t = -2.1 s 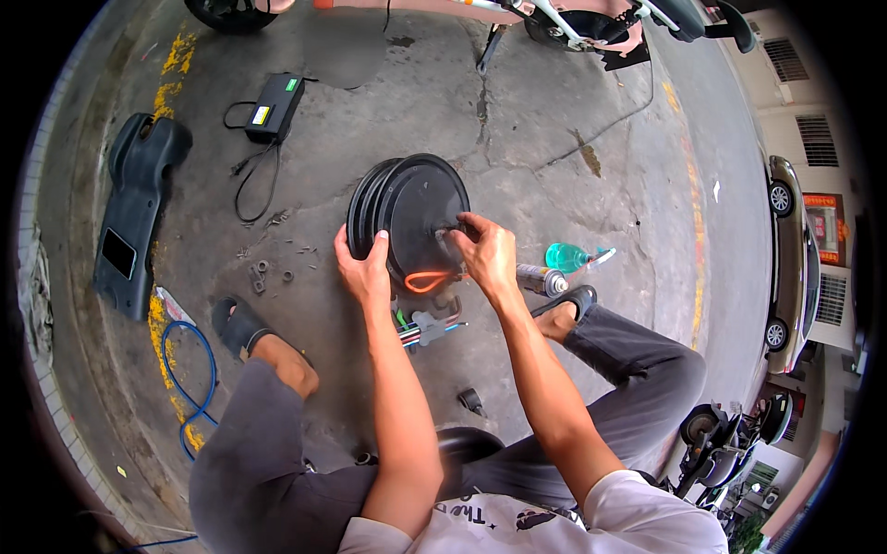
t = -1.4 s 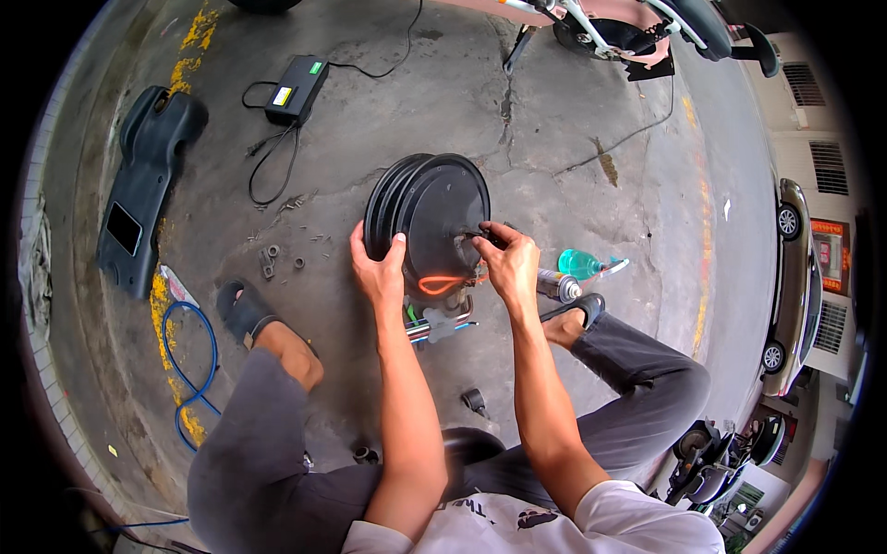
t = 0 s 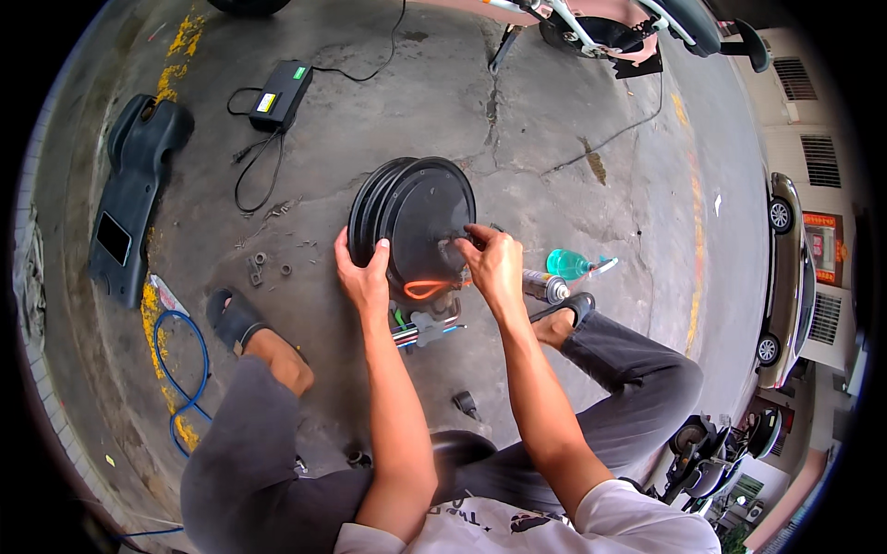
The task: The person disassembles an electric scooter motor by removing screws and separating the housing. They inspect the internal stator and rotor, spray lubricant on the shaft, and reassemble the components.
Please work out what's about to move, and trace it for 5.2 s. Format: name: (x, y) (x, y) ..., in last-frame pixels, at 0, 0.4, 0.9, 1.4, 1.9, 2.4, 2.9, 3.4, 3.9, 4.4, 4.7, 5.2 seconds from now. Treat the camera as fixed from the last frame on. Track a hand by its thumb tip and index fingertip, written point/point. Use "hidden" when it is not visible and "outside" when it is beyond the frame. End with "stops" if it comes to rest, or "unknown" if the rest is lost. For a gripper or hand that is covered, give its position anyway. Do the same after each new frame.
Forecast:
small metal axle bracket: (463, 237) (502, 231) stops
left hand: (382, 240)/(355, 227) (381, 235)/(353, 222) (379, 237)/(349, 226) (385, 233)/(353, 222) (382, 238)/(354, 224) (380, 245)/(352, 228) (383, 245)/(355, 228) (393, 244)/(362, 227) (400, 236)/(365, 221) (387, 240)/(356, 220) (375, 244)/(343, 224) (365, 192)/(335, 193)
right hand: (461, 240)/(470, 227) (512, 231)/(516, 220) (495, 233)/(500, 229) (464, 240)/(461, 220) (472, 245)/(469, 224) (471, 250)/(470, 232) (466, 247)/(469, 234) (471, 245)/(471, 234) (474, 234)/(479, 228) (500, 252)/(495, 245) (471, 255)/(470, 255) (458, 245)/(455, 243)

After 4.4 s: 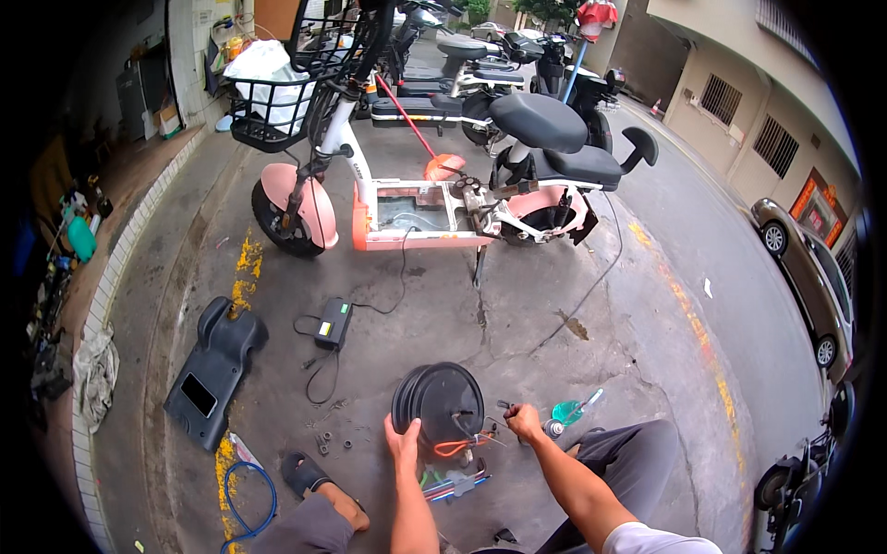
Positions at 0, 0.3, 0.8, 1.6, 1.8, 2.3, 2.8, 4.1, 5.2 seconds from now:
black hub motor with orange cable: (439, 407) (436, 409) (434, 405) (420, 409) (420, 410) (423, 413) (423, 411) (421, 407) (433, 402)
left hand: (417, 420)/(394, 410) (409, 423)/(385, 413) (398, 389)/(378, 391) (388, 381)/(370, 388) (387, 386)/(368, 392) (390, 390)/(370, 395) (387, 387)/(369, 393) (388, 379)/(369, 388) (388, 381)/(365, 387)
right hand: (508, 419)/(504, 415) (490, 430)/(489, 430) (477, 423)/(475, 423) (495, 436)/(499, 435) (487, 439)/(495, 437) (485, 438)/(494, 440) (489, 414)/(487, 415) (461, 448)/(454, 433) (481, 394)/(475, 400)

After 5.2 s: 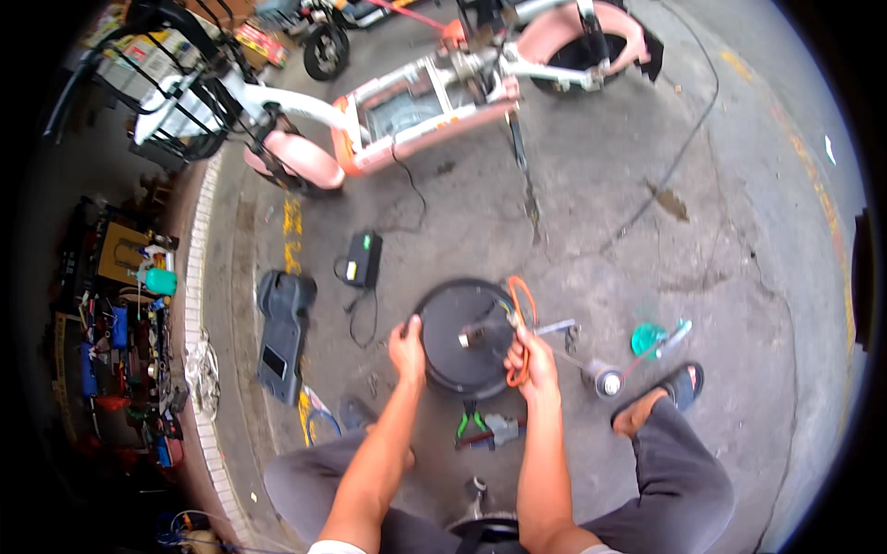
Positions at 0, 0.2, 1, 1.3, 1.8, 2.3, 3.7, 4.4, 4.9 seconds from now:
left hand: (416, 317)/(404, 322) (420, 318)/(408, 324) (432, 329)/(418, 331) (435, 334)/(421, 332) (433, 338)/(421, 336) (428, 348)/(417, 343) (428, 330)/(414, 330) (430, 321)/(416, 324) (435, 323)/(419, 323)
right hand: (520, 326)/(515, 333) (530, 331)/(532, 335) (419, 265)/(423, 260) (472, 398)/(465, 374) (517, 477)/(506, 434) (522, 475)/(522, 428) (526, 466)/(518, 424) (526, 471)/(524, 433) (564, 426)/(563, 388)

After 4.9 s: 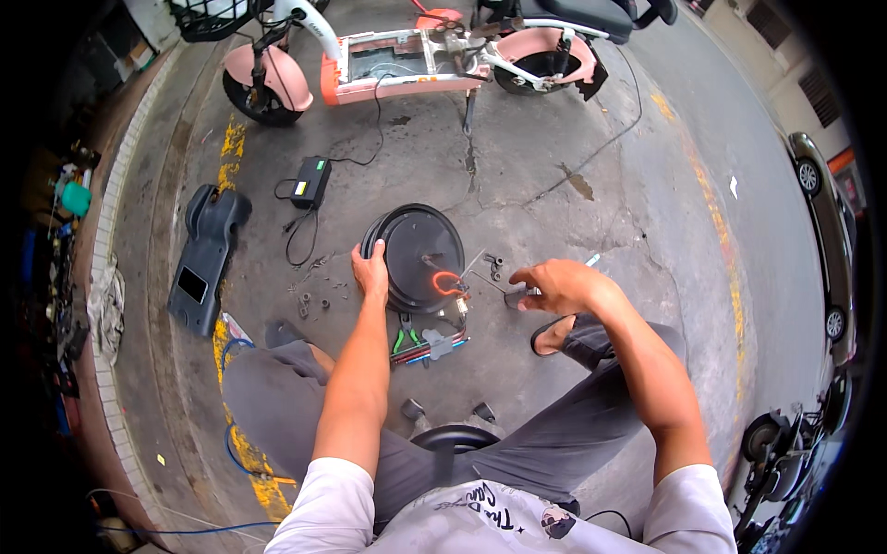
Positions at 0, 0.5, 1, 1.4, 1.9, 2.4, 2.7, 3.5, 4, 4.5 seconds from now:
black hub motor with orange cable: (413, 258) (413, 261) (454, 261) (467, 265) (476, 260) (476, 259) (476, 260) (475, 260) (432, 281) (423, 284)
left hand: (380, 240)/(358, 245) (385, 246)/(361, 250) (426, 247)/(433, 257) (409, 277)/(421, 281) (442, 284)/(449, 282) (445, 281)/(449, 280) (444, 279)/(447, 280) (444, 279)/(448, 278) (419, 241)/(403, 242) (394, 250)/(381, 246)
right hand: (523, 302)/(516, 277) (494, 291)/(494, 274) (483, 239)/(486, 241) (493, 242)/(502, 233) (504, 230)/(515, 223) (502, 227)/(513, 220) (501, 227)/(512, 219) (506, 226)/(513, 217) (479, 232)/(477, 239) (506, 259)/(503, 264)

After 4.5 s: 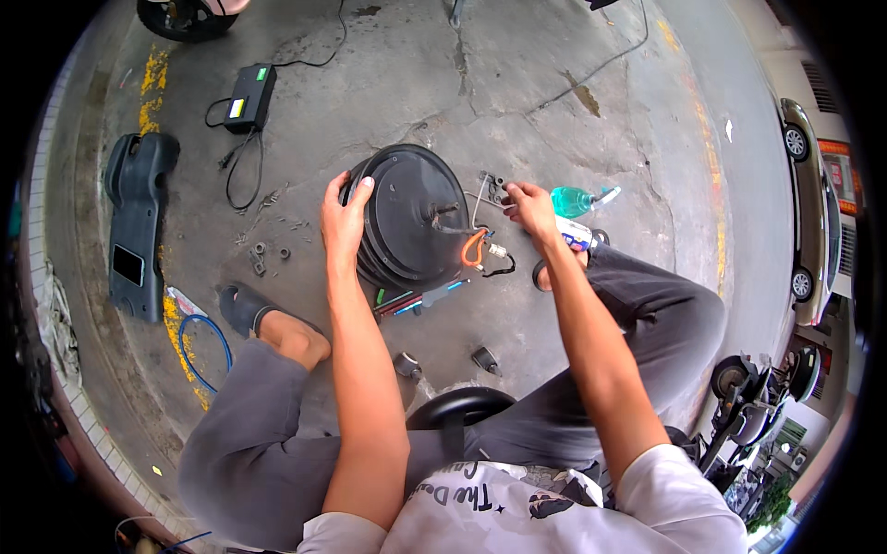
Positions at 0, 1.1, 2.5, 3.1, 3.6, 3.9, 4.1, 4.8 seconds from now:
black hub motor with orange cable: (407, 219) (353, 235) (373, 223) (320, 227) (320, 279) (341, 264) (321, 281) (308, 284)
round motor side cover: hidden hidden (411, 202) (411, 202) (411, 202) (411, 202) (411, 202) (391, 211)
left hand: (369, 179)/(348, 172) (271, 223)/(286, 233) (278, 232)/(307, 221) (293, 278)/(318, 259) (223, 294)/(241, 281) (255, 228)/(251, 236) (272, 238)/(249, 240) (240, 249)/(239, 243)
right hand: (508, 185)/(502, 189) (413, 192)/(423, 191) (427, 182)/(446, 179) (355, 241)/(388, 188) (312, 289)/(321, 229) (303, 291)/(308, 256) (344, 230)/(341, 220) (445, 195)/(441, 212)

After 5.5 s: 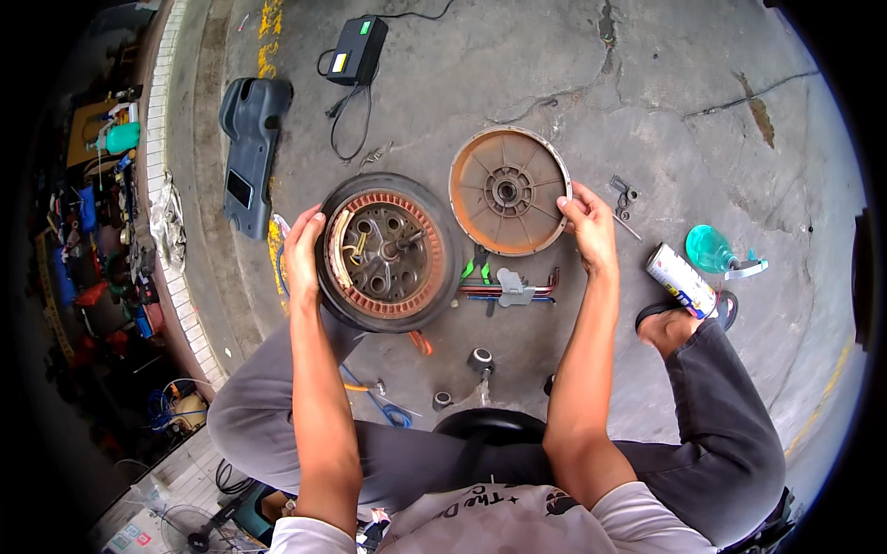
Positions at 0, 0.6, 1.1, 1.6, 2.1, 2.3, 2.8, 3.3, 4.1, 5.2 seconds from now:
round motor side cover: (509, 191) (580, 143) (592, 145) (582, 163) (578, 165) (579, 166) (625, 148) (668, 144) stops
left hand: (317, 215)/(326, 205) (326, 206)/(330, 199) (324, 206)/(331, 199) (326, 204)/(333, 198) stops
right hand: (561, 198)/(565, 181) (624, 192)/(621, 176) (635, 196)/(633, 181) (622, 198)/(627, 185) (619, 200)/(619, 189) (618, 202)/(616, 192) (654, 197)/(651, 190) (672, 191)/(669, 185) (638, 192)/(630, 186) (443, 225)/(440, 213)

